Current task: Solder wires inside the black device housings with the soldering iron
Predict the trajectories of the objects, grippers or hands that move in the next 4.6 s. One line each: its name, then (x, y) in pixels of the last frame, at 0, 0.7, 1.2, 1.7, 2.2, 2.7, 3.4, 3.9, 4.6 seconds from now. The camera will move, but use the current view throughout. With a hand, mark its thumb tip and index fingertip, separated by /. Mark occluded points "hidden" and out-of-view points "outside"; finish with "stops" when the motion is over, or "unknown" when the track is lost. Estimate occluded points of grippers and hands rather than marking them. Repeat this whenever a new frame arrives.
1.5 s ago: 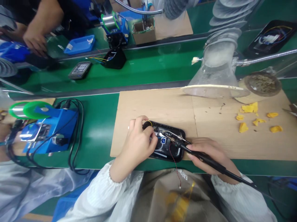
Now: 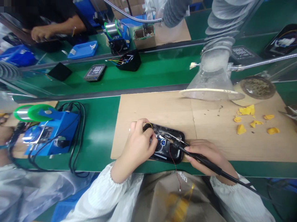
right hand: (190, 154)/(184, 150) (196, 155)/(193, 152) (195, 155)/(193, 151) (192, 155)/(189, 152) (191, 155)/(186, 150) (191, 156)/(186, 151) (190, 155)/(186, 151) (191, 155)/(186, 151) (194, 155)/(191, 151)

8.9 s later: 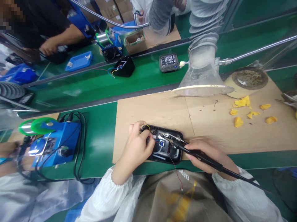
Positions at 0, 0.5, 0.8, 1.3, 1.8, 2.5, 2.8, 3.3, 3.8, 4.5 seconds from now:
black soldering iron: (204, 157) (204, 157) (205, 157) (205, 157) (206, 158) (205, 158) (206, 158) (205, 158) (248, 156) outside
black device housing with wires: (161, 144) (162, 144) (161, 144) (162, 144) (162, 145) (162, 145) (162, 145) (162, 145) (166, 138) (207, 124)
left hand: (151, 135)/(151, 139) (151, 135)/(151, 139) (151, 135)/(151, 139) (151, 136)/(151, 140) (151, 135)/(151, 139) (151, 135)/(151, 139) (151, 135)/(151, 139) (151, 135)/(151, 139) (157, 125)/(157, 130) (200, 109)/(201, 111)
right hand: (190, 152)/(185, 149) (191, 152)/(186, 149) (192, 152)/(186, 149) (192, 152)/(187, 150) (193, 152)/(188, 150) (192, 153)/(187, 150) (192, 153)/(187, 150) (192, 153)/(187, 150) (227, 152)/(229, 145) (293, 110)/outside

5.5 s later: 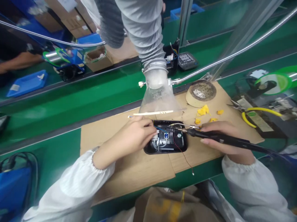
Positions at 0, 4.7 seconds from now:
left hand: (156, 134)/(154, 137) (158, 128)/(151, 134)

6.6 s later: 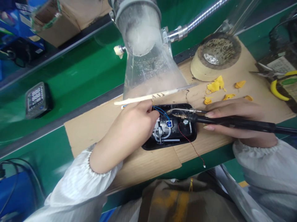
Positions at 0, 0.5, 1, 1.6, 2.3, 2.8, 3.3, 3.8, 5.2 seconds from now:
black soldering iron: (231, 122) (253, 124) (261, 111) (269, 97) (259, 99) (258, 101) (257, 99) (274, 101) (250, 126)
black device housing with wires: (168, 126) (168, 127) (167, 127) (168, 126) (168, 125) (168, 126) (169, 128) (175, 133) (169, 129)
left hand: (156, 115)/(148, 123) (157, 116)/(149, 123) (157, 116)/(151, 121) (157, 114)/(152, 120) (158, 115)/(153, 119) (157, 114)/(152, 119) (160, 117)/(155, 119) (170, 124)/(170, 125) (175, 115)/(170, 118)
right hand: (204, 126)/(204, 120) (226, 128)/(235, 115) unknown

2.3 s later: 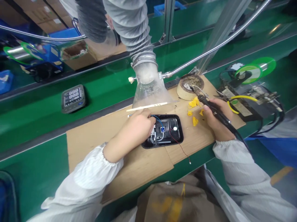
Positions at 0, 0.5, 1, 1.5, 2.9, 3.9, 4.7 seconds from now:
black soldering iron: (216, 111) (215, 112) (215, 111) (222, 112) (211, 126) (211, 126) (217, 125)
left hand: (154, 122)/(149, 126) (153, 122)/(149, 126) (155, 123)/(151, 125) (162, 125)/(163, 127) (166, 122)/(162, 125) stops
right hand: (202, 107)/(207, 100) (203, 107)/(207, 100) (202, 107)/(207, 100) (210, 108)/(214, 102) (197, 130)/(198, 124) (196, 130)/(196, 124) (201, 128)/(204, 122)

